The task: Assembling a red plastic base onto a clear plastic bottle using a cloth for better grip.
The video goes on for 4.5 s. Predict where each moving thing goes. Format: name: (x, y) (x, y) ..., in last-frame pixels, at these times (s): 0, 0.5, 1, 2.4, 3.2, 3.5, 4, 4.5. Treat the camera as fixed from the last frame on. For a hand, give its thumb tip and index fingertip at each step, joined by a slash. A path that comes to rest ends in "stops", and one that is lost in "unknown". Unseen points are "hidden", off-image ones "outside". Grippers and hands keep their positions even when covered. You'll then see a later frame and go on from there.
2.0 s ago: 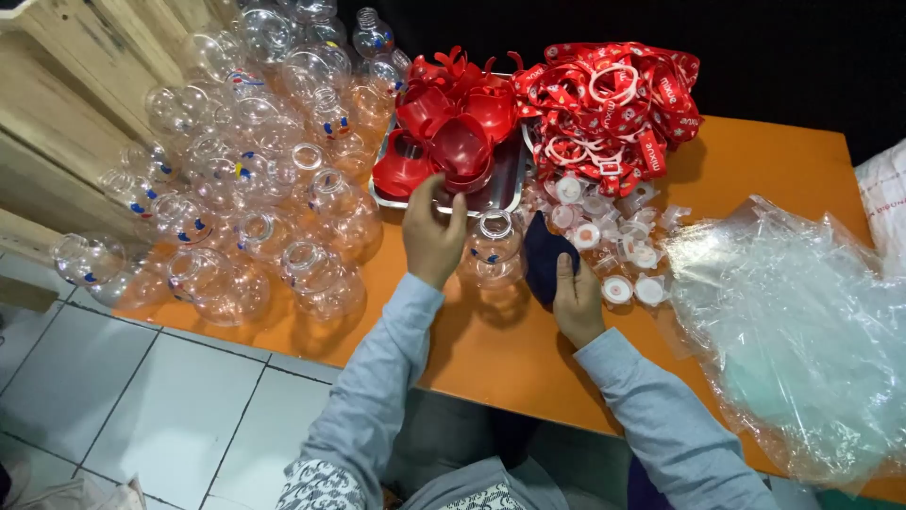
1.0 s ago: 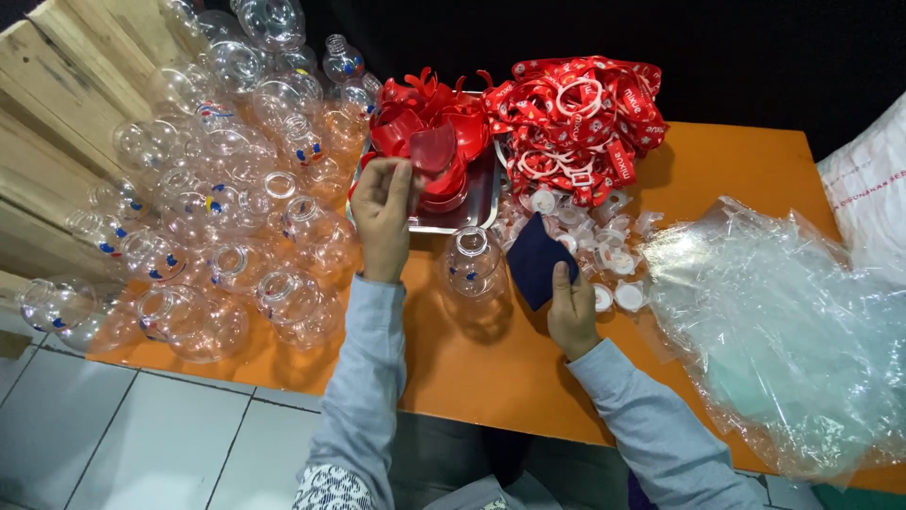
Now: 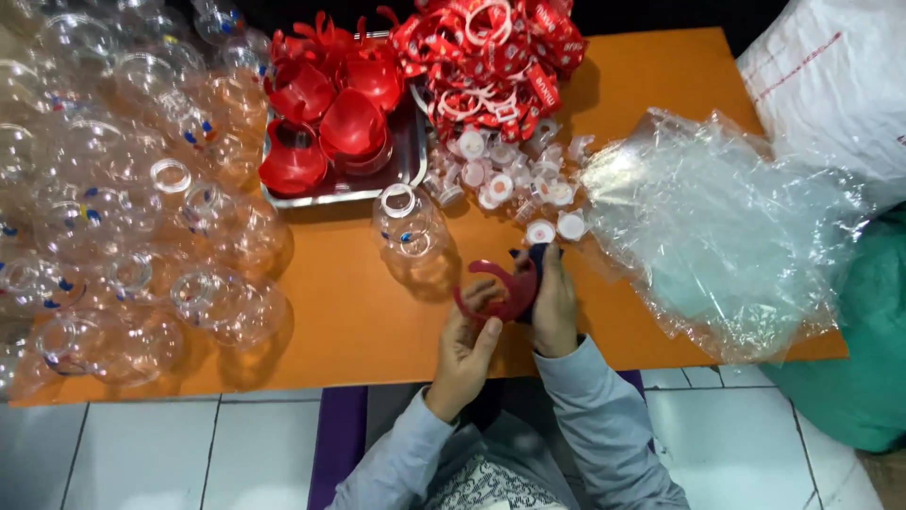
red curved plastic base: (510, 292) (466, 313) (482, 311) (456, 301) (444, 310) (442, 325) (440, 319) (451, 321)
navy blue cloth: (535, 269) (475, 280) (505, 287) (486, 324) (452, 323) (450, 292) (452, 339) (488, 309)
left hand: (497, 316)/(503, 290) (460, 314)/(482, 326) (507, 323)/(513, 325) (437, 303)/(447, 272) (418, 291)/(452, 281) (417, 292)/(450, 280) (420, 284)/(458, 282) (420, 300)/(443, 279)
right hand: (553, 241)/(514, 261) (483, 285)/(464, 258) (511, 289)/(491, 260) (487, 325)/(492, 305) (431, 334)/(420, 312) (452, 304)/(443, 294) (441, 326)/(437, 306) (481, 308)/(472, 296)

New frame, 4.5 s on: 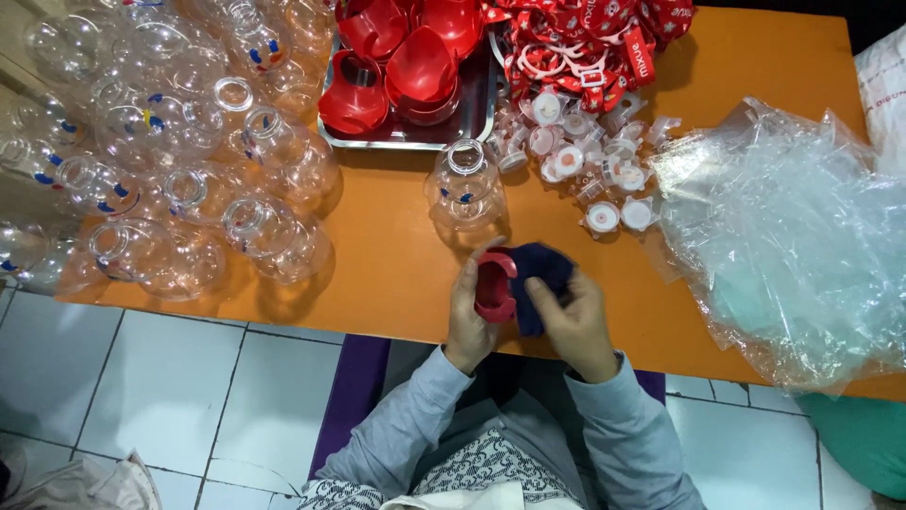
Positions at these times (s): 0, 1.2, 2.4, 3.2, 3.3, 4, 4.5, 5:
red curved plastic base: (494, 286) (520, 268) hidden hidden (576, 147) (557, 136) (544, 128) (539, 131)
navy blue cloth: (538, 280) (549, 298) (580, 120) (587, 121) (603, 127) (576, 129) stops
left hand: (466, 259)/(492, 242) (496, 271)/(506, 306) (554, 146)/(569, 120) (551, 168)/(571, 141) (555, 173)/(577, 150) (550, 166)/(574, 152) (551, 168)/(567, 138) (546, 172)/(563, 145)
right hand: (531, 277)/(523, 264) (518, 324)/(522, 282) (569, 160)/(572, 101) (571, 170)/(571, 112) (598, 161)/(600, 101) (550, 179)/(543, 123) (562, 165)/(563, 112) (553, 168)/(555, 115)

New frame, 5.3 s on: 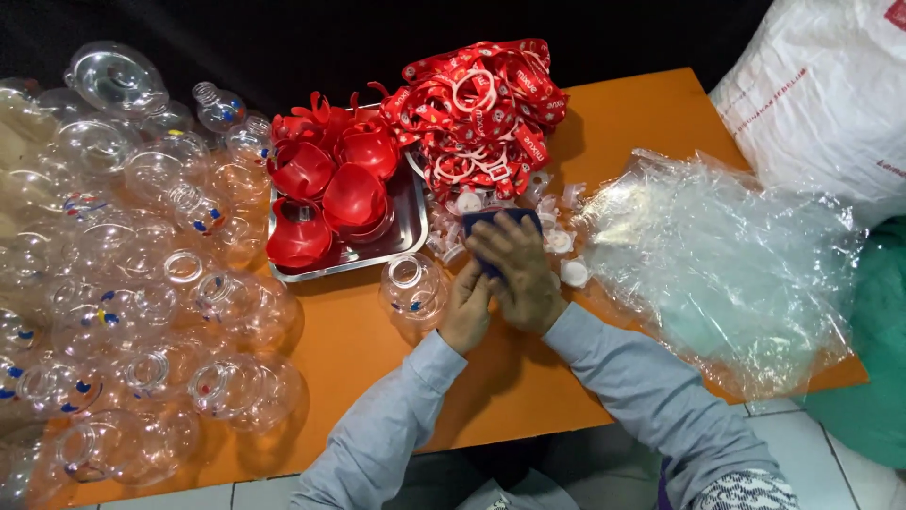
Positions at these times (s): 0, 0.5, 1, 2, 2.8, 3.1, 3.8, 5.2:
red curved plastic base: (483, 243) (504, 256) (502, 253) (498, 247) (503, 249) (508, 269) (498, 280) (509, 264)
navy blue cloth: (497, 237) (514, 227) (496, 239) (515, 220) (522, 224) (523, 225) (503, 233) (550, 227)
left hand: (492, 270)/(500, 251) (499, 272)/(511, 251) (484, 265)/(499, 253) (491, 259)/(504, 237) (495, 263)/(500, 236) (486, 265)/(504, 248) (490, 273)/(505, 273) (514, 277)/(502, 229)
right hand: (486, 280)/(468, 236) (523, 252)/(507, 211) (480, 281)/(468, 238) (517, 249)/(509, 202) (529, 251)/(519, 208) (537, 231)/(512, 222) (504, 264)/(482, 234) (551, 220)/(568, 202)

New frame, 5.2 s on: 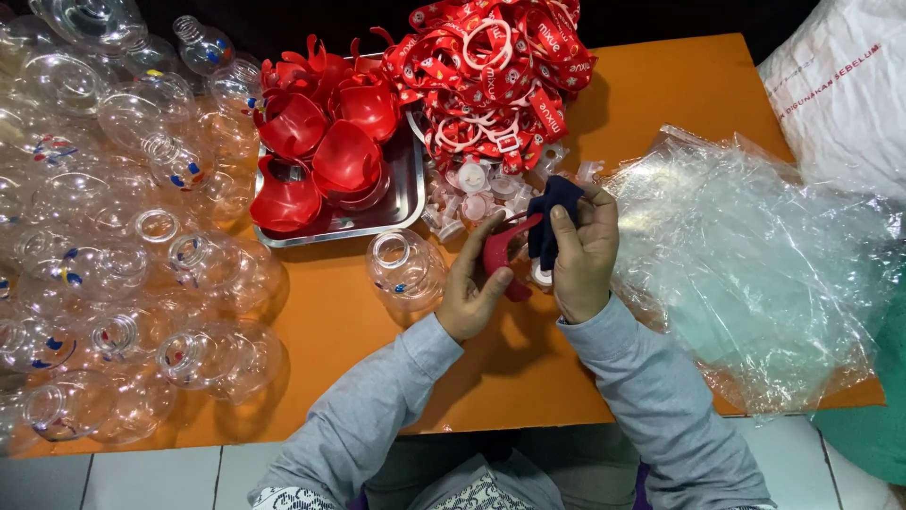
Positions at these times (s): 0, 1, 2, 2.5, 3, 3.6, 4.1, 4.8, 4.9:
red curved plastic base: (504, 255) (482, 285) (488, 275) (491, 285) (487, 273) (486, 254) (482, 255) (482, 278) (475, 269)
navy blue cloth: (555, 215) (494, 253) (493, 244) (489, 257) (496, 233) (482, 273) (495, 280) (483, 266) (484, 272)
left hand: (508, 271)/(501, 214) (463, 236)/(499, 223) (460, 241)/(491, 232) (462, 255)/(486, 247) (457, 241)/(486, 230) (457, 230)/(482, 229) (454, 236)/(476, 234) (460, 243)/(483, 239) (458, 238)/(484, 232)
right hand: (557, 207)/(578, 188) (493, 247)/(493, 238) (510, 248)/(505, 242) (494, 257)/(488, 244) (510, 248)/(505, 230) (479, 289)/(466, 274) (497, 287)/(490, 279) (480, 275)/(472, 259) (480, 286)/(468, 271)

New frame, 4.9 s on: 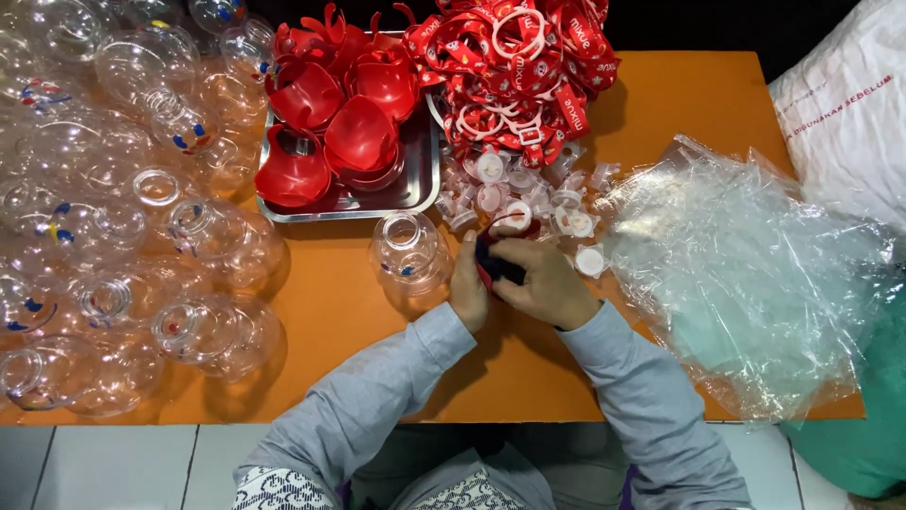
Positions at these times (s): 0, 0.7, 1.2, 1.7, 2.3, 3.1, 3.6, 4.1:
red curved plastic base: (488, 259) (494, 261) (491, 256) (496, 265) (499, 274) (531, 238) (518, 223) (507, 215)
navy blue cloth: (500, 262) (503, 251) (506, 266) (503, 257) (503, 246) (570, 238) (553, 210) (519, 234)
left hand: (474, 226)/(500, 223) (476, 224)/(504, 223) (478, 225)/(496, 229) (478, 235)/(504, 237) (472, 226)/(504, 224) (506, 230)/(512, 212) (506, 220)/(514, 214) (527, 257)/(539, 251)
right hand: (495, 276)/(484, 260) (504, 269)/(488, 251) (497, 284)/(488, 268) (495, 276)/(485, 250) (512, 256)/(505, 241) (539, 244)/(548, 228) (558, 227)/(551, 199) (522, 258)/(506, 214)

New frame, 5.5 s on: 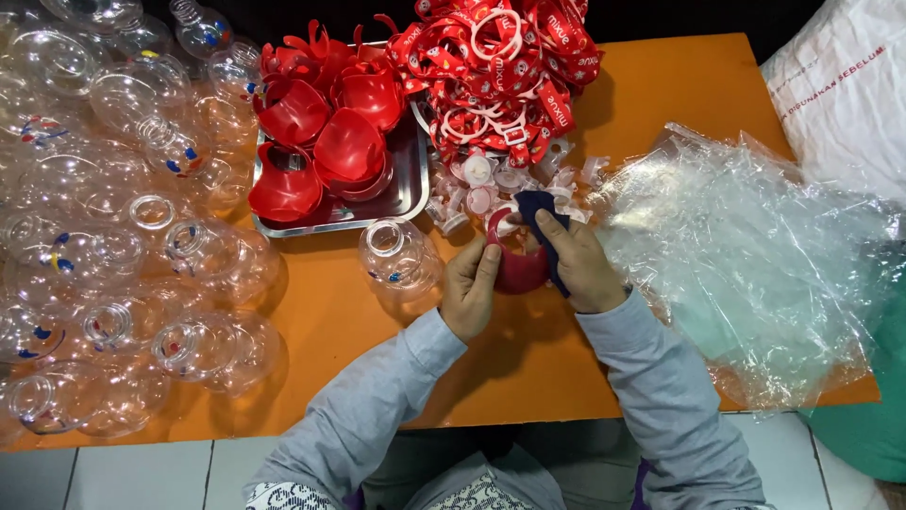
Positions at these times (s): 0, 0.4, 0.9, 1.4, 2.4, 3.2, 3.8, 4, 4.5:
red curved plastic base: (518, 264) (519, 254) (484, 221) (491, 230) (512, 207) (524, 209) (498, 243) (501, 207) (505, 230)
navy blue cloth: (544, 227) (578, 205) (492, 224) (499, 211) (509, 239) (490, 231) (501, 209) (471, 231) (533, 207)
left hand: (489, 244)/(505, 273) (487, 240)/(503, 267) (478, 229)/(503, 221) (487, 239)/(500, 228) (501, 220)/(496, 233) (492, 237)/(502, 240) (497, 269)/(504, 223) (467, 243)/(482, 219) (489, 245)/(493, 217)
right hand: (535, 200)/(526, 245) (576, 196)/(584, 172) (490, 254)/(487, 206) (495, 249)/(507, 193) (501, 274)/(497, 255) (501, 283)/(485, 242) (502, 258)/(504, 199) (482, 276)/(474, 233) (533, 248)/(538, 188)

